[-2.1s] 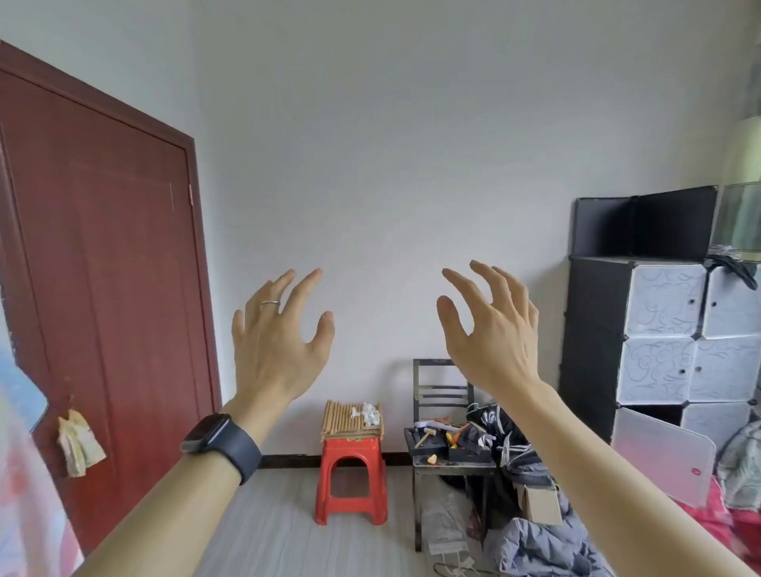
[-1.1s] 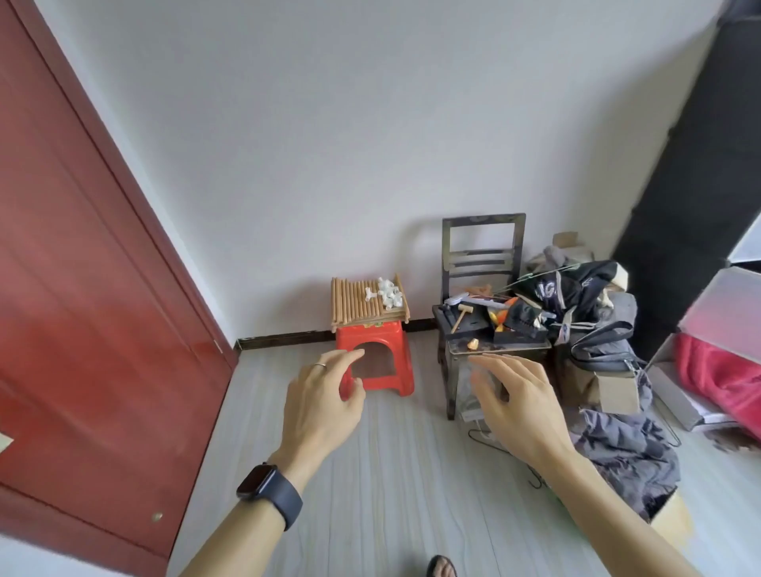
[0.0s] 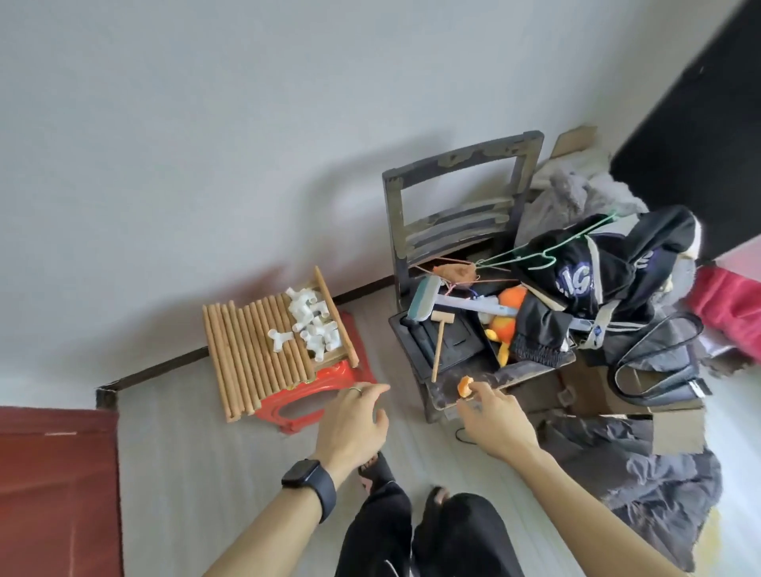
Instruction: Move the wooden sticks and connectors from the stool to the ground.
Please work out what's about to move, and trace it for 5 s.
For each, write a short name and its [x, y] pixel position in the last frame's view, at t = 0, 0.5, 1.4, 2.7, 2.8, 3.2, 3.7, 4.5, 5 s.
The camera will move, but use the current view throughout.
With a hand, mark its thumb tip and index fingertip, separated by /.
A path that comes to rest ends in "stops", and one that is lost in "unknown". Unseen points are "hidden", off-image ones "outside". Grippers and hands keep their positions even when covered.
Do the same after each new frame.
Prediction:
small wooden mallet: [440, 338] [441, 334] [329, 373] [243, 370] [243, 370] [243, 370] [236, 366] [495, 451] outside
stack of slatted wooden shelves: [281, 347] [281, 347] [281, 347] [281, 347] [281, 347] [284, 345] [291, 343] [595, 526] outside
white three-way plastic connector: [279, 339] [279, 339] [279, 339] [279, 339] [279, 339] [279, 339] [292, 345] [603, 532] outside
left hand: [379, 407]/[387, 381] [413, 385]/[415, 355] [336, 372]/[338, 372] [200, 352]/[222, 363] [199, 350]/[221, 358] [197, 345]/[219, 359] [197, 324]/[214, 342] [521, 381]/[480, 390] outside
right hand: [463, 400]/[470, 383] [432, 345]/[446, 354] [338, 390]/[346, 396] [334, 288]/[331, 310] [334, 289]/[330, 311] [333, 292]/[326, 315] [354, 303]/[351, 326] outside unknown

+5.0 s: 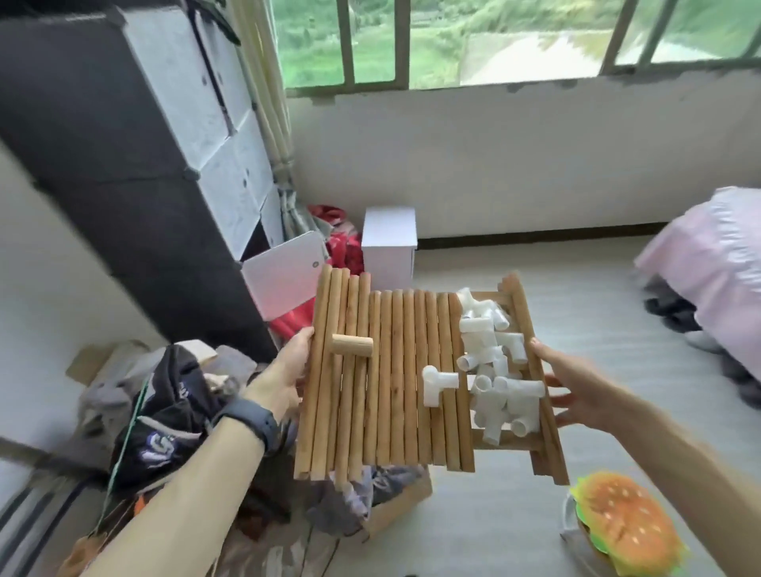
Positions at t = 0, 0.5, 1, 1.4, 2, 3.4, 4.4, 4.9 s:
small wooden mallet: [348, 381] [477, 291] [549, 232] [571, 210] [581, 237] [524, 356] [530, 352] [530, 352]
stack of slatted wooden shelves: [426, 376] [538, 302] [602, 238] [619, 213] [618, 233] [546, 350] stops
white three-way plastic connector: [436, 383] [544, 314] [605, 249] [620, 222] [624, 244] [553, 359] stops
left hand: [319, 327]/[342, 355] [478, 246]/[483, 279] [544, 199]/[554, 221] [559, 183]/[568, 200] [565, 214]/[575, 226] [508, 335]/[509, 344] [525, 351]/[516, 349] [523, 368]/[522, 353]
right hand: [527, 339]/[512, 369] [622, 289]/[614, 315] [672, 227]/[663, 250] [679, 199]/[671, 219] [664, 223]/[658, 237] [574, 338]/[570, 348] [568, 340]/[571, 341] [532, 361]/[533, 361]

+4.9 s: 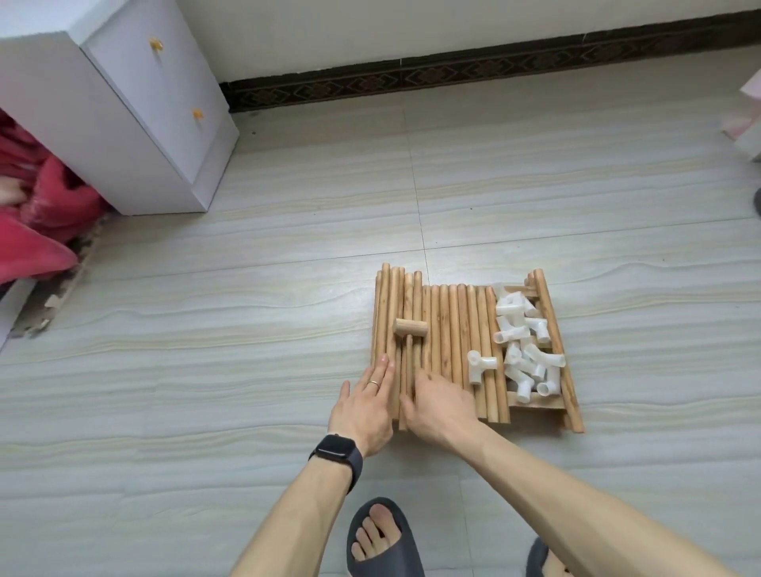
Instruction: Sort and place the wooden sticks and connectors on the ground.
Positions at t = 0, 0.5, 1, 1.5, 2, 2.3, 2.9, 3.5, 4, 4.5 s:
small wooden mallet: [410, 353] [484, 326] [699, 472] [705, 497] [703, 474] stops
pair of long wooden sticks: hidden hidden hidden hidden hidden hidden [389, 339] [387, 341] [396, 342] [343, 346]
bunch of three short wooden sticks: hidden hidden hidden hidden hidden hidden [484, 349] [489, 351] [479, 350] [506, 334]
left hand: [378, 405]/[389, 357] [391, 396]/[393, 355] [456, 415]/[455, 370] [443, 417]/[454, 374] [417, 407]/[424, 370] [416, 382]/[410, 357] [418, 370]/[403, 341] [389, 349]/[368, 339] [402, 357]/[388, 347] [351, 361]/[336, 353]
right hand: [403, 389]/[416, 379] [480, 379]/[483, 387] [693, 523]/[703, 540] [678, 526]/[692, 526] [465, 383]/[452, 354] [474, 376]/[471, 361] [456, 346]/[496, 329] [476, 349]/[502, 320] [478, 356]/[495, 324] [492, 332]/[489, 327]

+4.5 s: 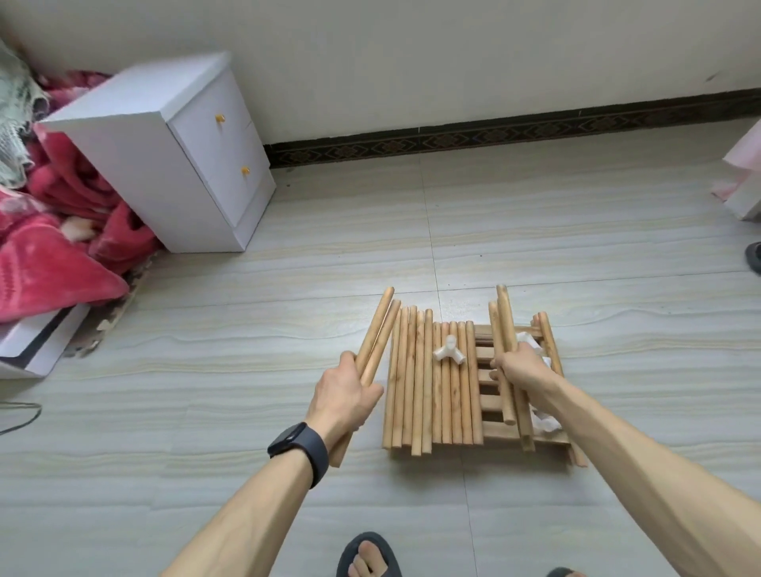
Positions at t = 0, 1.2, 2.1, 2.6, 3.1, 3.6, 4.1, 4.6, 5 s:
pair of long wooden sticks: [366, 369] [261, 414] [261, 428] stops
bunch of three short wooden sticks: [511, 366] [317, 427] [291, 427] stops
bunch of three long wooden sticks: [407, 375] [407, 375] [407, 375] [407, 377] [411, 385] [411, 387] [410, 388] [345, 383] [215, 435]
bunch of three short wooden sticks: [465, 383] [465, 383] [465, 383] [466, 383] [455, 386] [451, 388] [440, 386] [410, 368] [337, 431]
white three-way plastic connector: [449, 351] [449, 351] [446, 348] [472, 357] [461, 352] [458, 360] [443, 365] [411, 343] [332, 406]
left hand: [372, 382]/[360, 374] [270, 443]/[254, 412] [386, 386]/[374, 360] [411, 379]/[390, 373] [420, 381]/[397, 365] [420, 371]/[406, 380] [416, 373]/[401, 372] [349, 363]/[344, 385] [228, 413]/[224, 431]
right hand: [498, 364]/[496, 360] [328, 421]/[338, 407] [443, 343]/[467, 328] [465, 359]/[474, 352] [452, 356]/[465, 354] [440, 361]/[463, 356] [426, 369]/[448, 356] [392, 348]/[415, 327] [317, 414]/[333, 398]

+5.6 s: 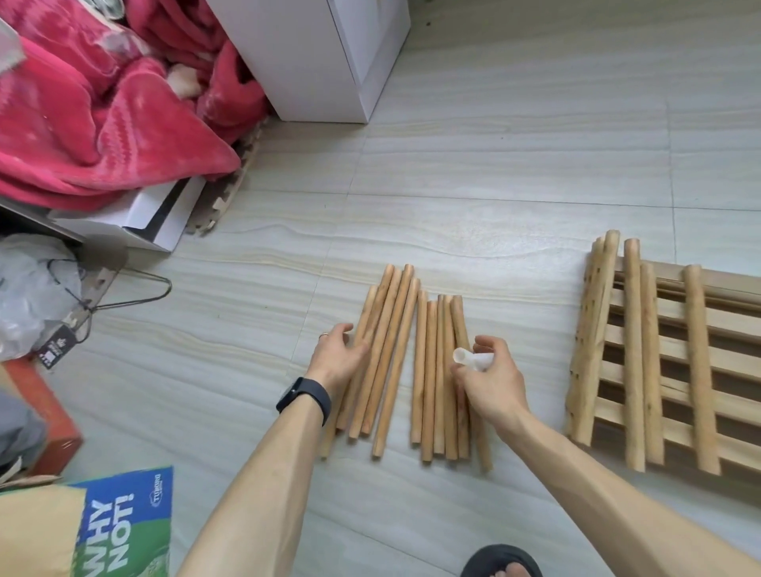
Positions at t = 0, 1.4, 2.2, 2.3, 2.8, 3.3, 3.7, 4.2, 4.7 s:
bunch of three long wooden sticks: [360, 357] [369, 353] [369, 353] [369, 353] [369, 353] [369, 353] [369, 353] [380, 345] [377, 344]
bunch of three short wooden sticks: [463, 381] [471, 377] [471, 377] [471, 377] [471, 377] [471, 377] [471, 377] [463, 378] [468, 364]
long wooden stick: [634, 353] [634, 353] [643, 357] [635, 355] [580, 310] [352, 343] [351, 352] [361, 344] [356, 361]
pair of short wooden sticks: [677, 366] [677, 366] [677, 366] [682, 366] [683, 368] [537, 393] [514, 402] [488, 383] [491, 374]
white three-way plastic connector: [473, 359] hidden [354, 532] stops
left hand: [367, 339]/[351, 329] [373, 514]/[370, 491] [645, 381]/[622, 360] [643, 384]/[623, 364] [593, 358]/[577, 325] [362, 387]/[356, 356] [347, 388]/[340, 359] [392, 387]/[372, 348] [608, 357]/[587, 299]
right hand: [457, 358]/[473, 340] [512, 512]/[502, 450] [707, 387]/[747, 372] [687, 379]/[726, 375] [669, 396]/[699, 387] [522, 411]/[544, 402] [492, 421]/[522, 408] [481, 425]/[486, 369] outside

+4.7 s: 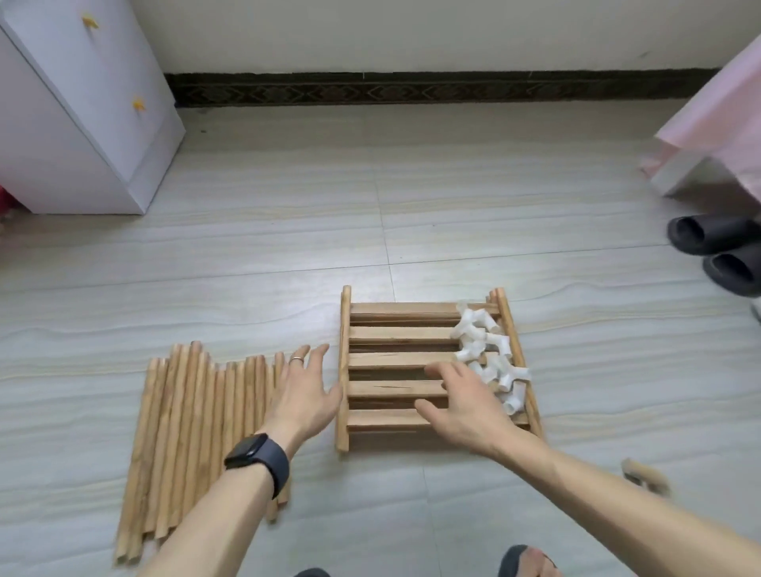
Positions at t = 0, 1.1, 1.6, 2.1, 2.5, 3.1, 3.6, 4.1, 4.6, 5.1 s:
handful of white plastic connectors: [487, 371] [476, 361] [317, 399] outside outside outside hidden hidden hidden hidden
handful of white plastic connectors: [512, 381] [499, 380] [455, 374] [183, 568] outside outside hidden hidden hidden hidden
white three-way plastic connector: hidden [485, 404] [485, 404] [485, 404] [485, 404] [485, 404] [485, 404] [485, 404] [485, 368] [487, 372]
left hand: [338, 378]/[322, 339] [481, 378]/[476, 361] [337, 400]/[330, 387] outside outside outside [323, 419]/[330, 381] [437, 381]/[446, 359] [443, 332]/[441, 310] [445, 328]/[442, 319]
right hand: [418, 399]/[426, 369] [496, 391]/[500, 371] [439, 365]/[449, 348] outside/[194, 547] outside outside [378, 391]/[376, 378] [497, 409]/[514, 357] [491, 391]/[487, 349] [488, 391]/[488, 355]

